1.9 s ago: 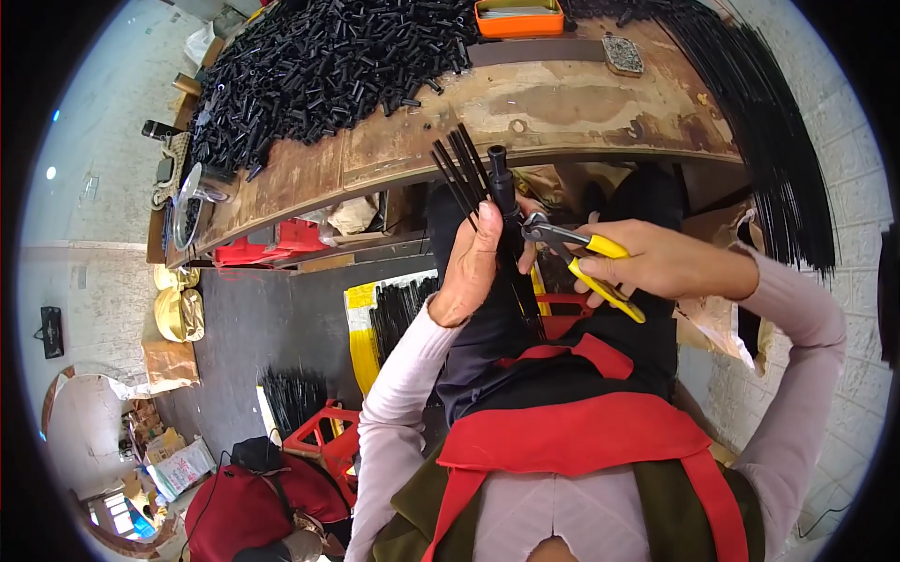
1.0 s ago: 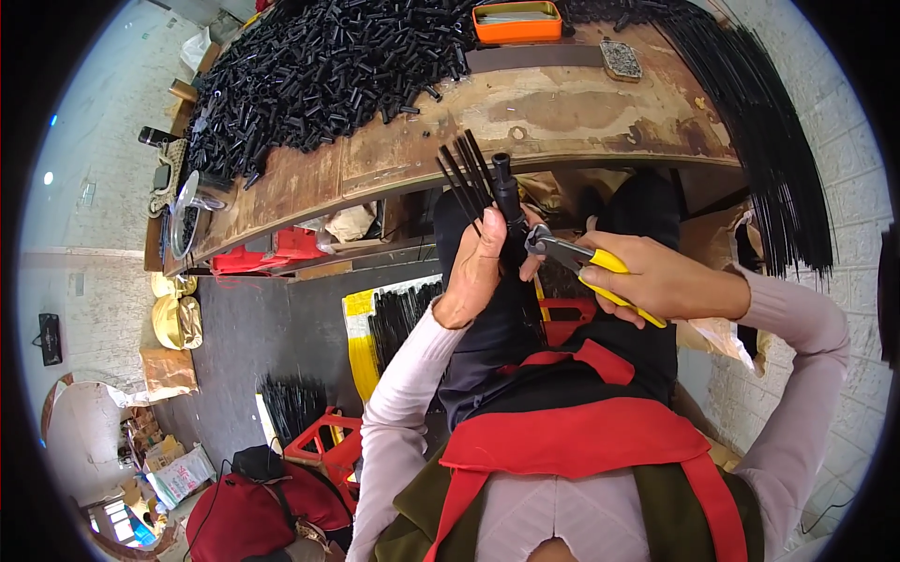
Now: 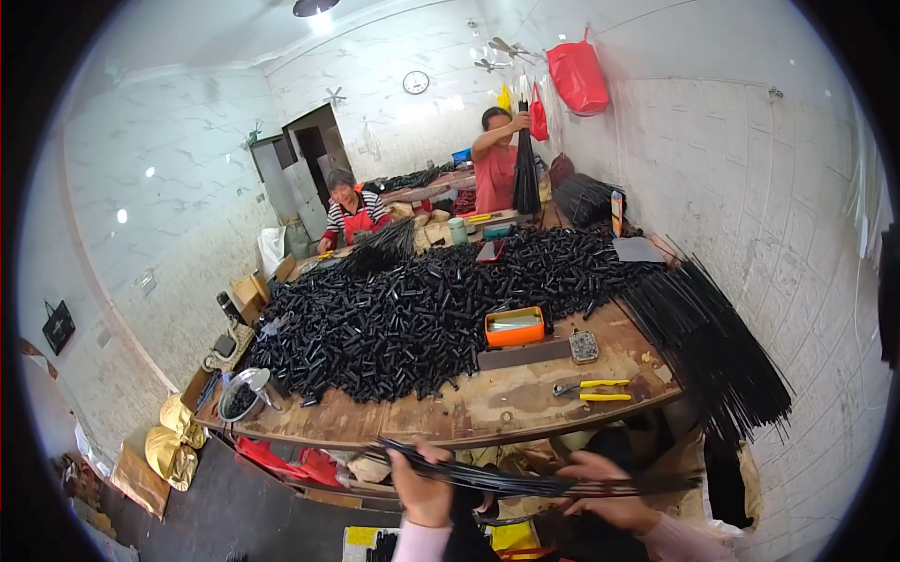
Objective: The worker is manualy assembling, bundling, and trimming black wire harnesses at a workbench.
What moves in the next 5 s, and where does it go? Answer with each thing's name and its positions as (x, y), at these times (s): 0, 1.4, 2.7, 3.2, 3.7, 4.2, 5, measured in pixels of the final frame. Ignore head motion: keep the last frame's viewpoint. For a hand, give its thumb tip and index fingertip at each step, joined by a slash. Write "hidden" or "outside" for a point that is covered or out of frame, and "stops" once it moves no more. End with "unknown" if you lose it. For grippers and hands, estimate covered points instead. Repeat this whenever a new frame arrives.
wired bundle of black ribs with runner: (527, 482) (537, 506) (530, 465) (541, 469) (547, 477) (553, 492) (552, 495)
black plastic cap: hidden hidden hidden hidden (571, 394) (576, 439) (574, 444)
left hand: (388, 450)/(416, 445) (547, 482)/(538, 471) (529, 449)/(531, 442) (542, 460)/(542, 454) (560, 458)/(565, 443) (570, 468)/(580, 450) (572, 472)/(580, 454)
right hand: (580, 513)/(574, 479) (547, 482)/(555, 467) (598, 339)/(594, 336) (609, 309)/(607, 303) (579, 393)/(576, 383) (585, 434)/(578, 432) (583, 438)/(578, 437)

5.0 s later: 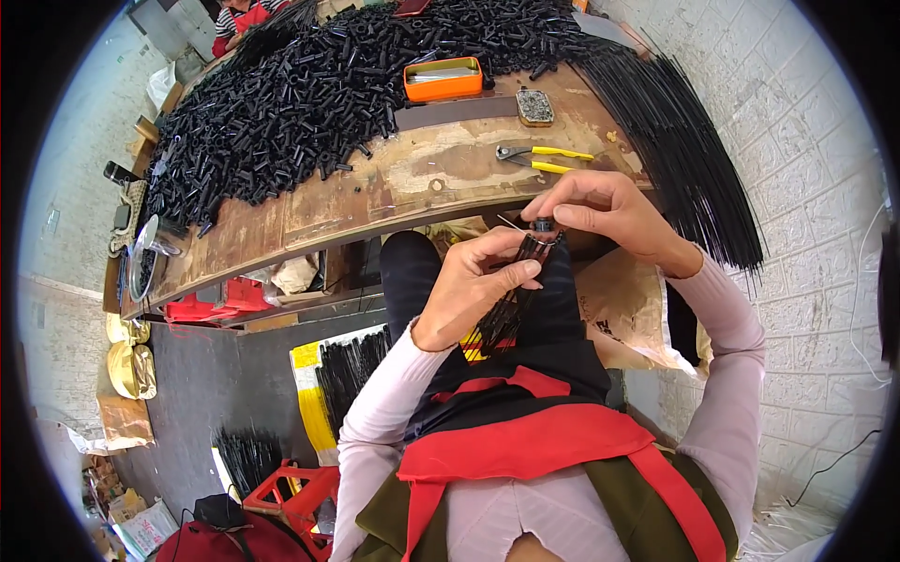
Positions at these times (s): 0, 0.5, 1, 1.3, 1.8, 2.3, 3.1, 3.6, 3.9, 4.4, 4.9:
yellow-handled cutting pliers: (543, 159) (543, 159) (543, 159) (543, 159) (543, 159) (543, 159) (543, 159) (543, 159) (538, 156) (528, 213) (495, 255)
wired bundle of black ribs with runner: (512, 298) (516, 296) (531, 282) (549, 283) (533, 268) (441, 265) (419, 282) (450, 271) (468, 250) (456, 279) (449, 305)
black plastic cap: (543, 226) (541, 233) (566, 232) (580, 238) (546, 233) (408, 212) (378, 214) (417, 206) (450, 198) (437, 235) (424, 259)
left hand: (538, 267)/(547, 241) (536, 262)/(541, 245) (542, 251)/(548, 243) (560, 255)/(564, 247) (539, 254)/(528, 237) (427, 233)/(399, 193) (384, 229)/(388, 206) (430, 211)/(431, 200) (464, 201)/(477, 202) (460, 237)/(455, 244) (450, 264)/(447, 223)
right hand: (556, 219)/(546, 217) (560, 241)/(555, 229) (573, 250)/(582, 231) (592, 254)/(593, 233) (554, 245)/(552, 216) (443, 276)/(443, 268) (426, 278)/(426, 276) (454, 274)/(454, 268) (557, 178)/(562, 147) (526, 242)/(517, 241) (520, 262)/(488, 218)

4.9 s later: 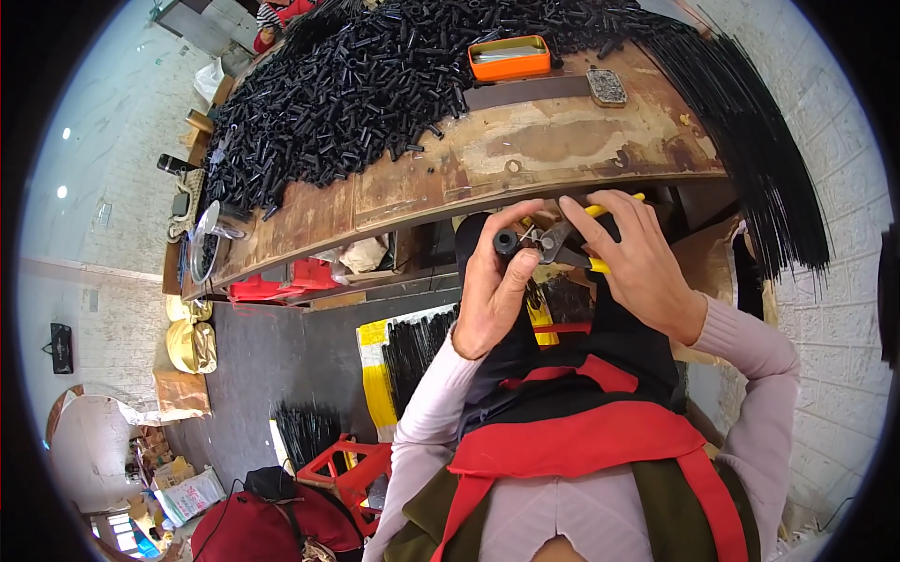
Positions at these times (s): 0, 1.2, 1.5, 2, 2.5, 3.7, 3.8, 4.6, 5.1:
yellow-handled cutting pliers: (579, 242) (615, 274) (606, 247) (612, 259) (607, 268) (597, 92) (604, 90) (621, 61) (632, 109)
wired bundle of black ribs with runner: (532, 291) (552, 277) (546, 278) (547, 279) (551, 279) (543, 240) (546, 242) (535, 303) (537, 293)
black plastic cap: (506, 243) (544, 256) (539, 238) (544, 241) (539, 237) (531, 197) (534, 197) (530, 246) (533, 231)
left hand: (535, 250)/(529, 206) (577, 282)/(585, 245) (576, 252)/(576, 224) (579, 263)/(582, 225) (565, 255)/(569, 215) (538, 195)/(554, 188) (542, 196)/(557, 188) (545, 250)/(557, 230) (542, 230)/(560, 216)
right hand: (601, 248)/(571, 202) (642, 327)/(622, 287) (632, 274)/(629, 230) (635, 278)/(625, 228) (613, 301)/(602, 264) (617, 102)/(614, 94) (619, 100)/(616, 94) (608, 77)/(615, 84) (618, 111)/(611, 118)

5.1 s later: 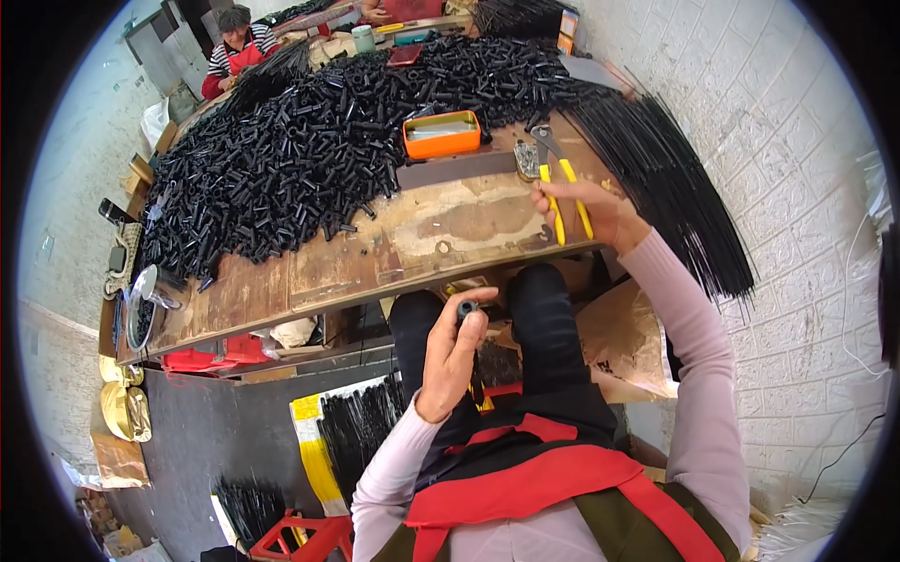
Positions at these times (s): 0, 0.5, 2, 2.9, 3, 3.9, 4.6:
yellow-handled cutting pliers: (558, 183) (583, 301) (536, 337) (563, 355) (556, 351) (524, 219) (571, 220)
wired bundle of black ribs with runner: (475, 368) (496, 369) (477, 362) (490, 376) (489, 377) hidden hidden
black plastic cap: (467, 311) (499, 318) (480, 307) (495, 336) (493, 334) hidden hidden
left hand: (477, 310)/(491, 294) (489, 317)/(520, 291) (469, 306)/(497, 314) (489, 335)/(514, 332) (484, 335)/(510, 326) (367, 412)/(355, 400) (384, 375)/(382, 363)
right hand: (544, 185)/(537, 192) (534, 321)/(535, 310) (547, 350)/(532, 338) (568, 365)/(556, 354) (560, 362)/(549, 350) (587, 244)/(582, 228) (619, 192)/(632, 191)

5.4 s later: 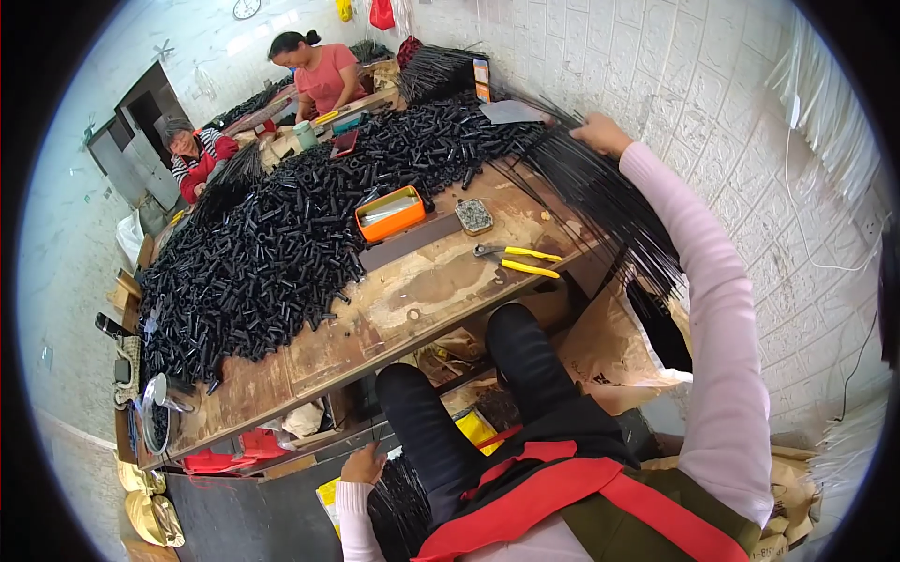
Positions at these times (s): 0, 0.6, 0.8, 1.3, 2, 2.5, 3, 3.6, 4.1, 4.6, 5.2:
bunch of thin black ribs: (591, 157) (439, 180) (347, 246) (349, 284) (377, 291) (379, 299) (416, 300) (430, 311) (421, 316) (404, 297) (407, 290)
left hand: (386, 455)/(379, 442) (463, 269)/(490, 268) (369, 318)/(397, 314) (364, 350)/(387, 332) (368, 324)/(380, 333) (378, 318)/(395, 317) (400, 290)/(431, 275) (415, 304)/(445, 293) (380, 291)/(422, 287) (404, 335)/(401, 317) (402, 306)/(400, 293)
right hand: (576, 136)/(589, 141) (410, 149)/(400, 179) (415, 207)/(422, 232) (311, 177)/(307, 180) (348, 161)/(372, 166) (339, 141)/(335, 162) (359, 172)/(342, 191) (389, 231)/(362, 241) (455, 381)/(444, 380) (424, 337)/(412, 332) (428, 343)/(420, 337)

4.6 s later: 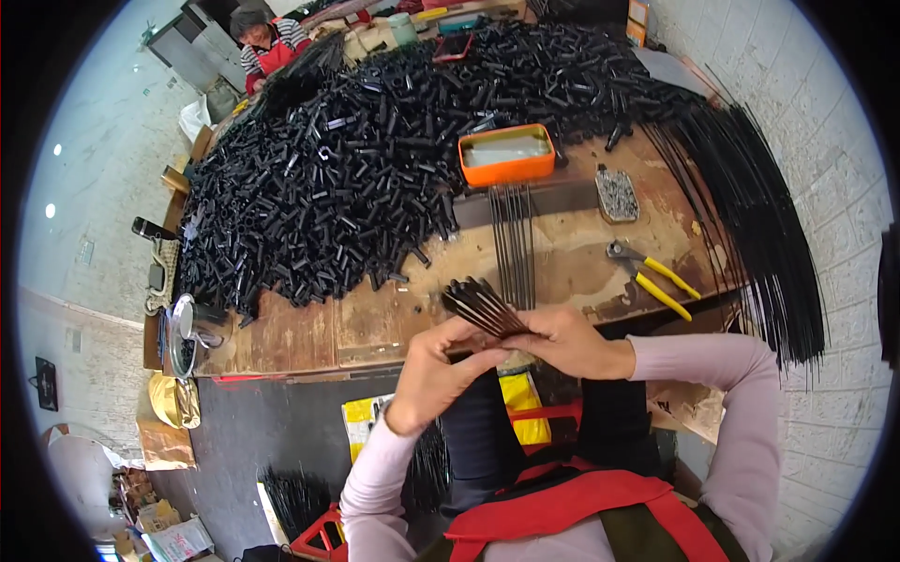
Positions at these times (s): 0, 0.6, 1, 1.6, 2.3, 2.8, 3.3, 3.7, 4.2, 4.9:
bunch of thin black ribs: (503, 288) (512, 290) (511, 297) (522, 315) (511, 301) (514, 315) (512, 324) (507, 339) stops
thin silver wire: hidden hidden hidden hidden hidden (526, 104) (536, 292) (511, 295) (510, 301) (517, 295)
left hand: (492, 343)/(493, 315) (508, 337)/(508, 315) (501, 300)/(493, 247) (530, 335)/(531, 300) (530, 332)/(536, 302) (532, 288)/(539, 250) (512, 296)/(517, 258) (507, 297)/(515, 268) stops
right hand: (513, 347)/(500, 334) (514, 349)/(506, 336) (510, 339)/(494, 327) (541, 278)/(535, 268) (511, 151)/(513, 152) (520, 67)/(511, 66) (588, 308)/(554, 290) (585, 299)/(523, 294) (570, 308)/(520, 294) (578, 305)/(538, 287)

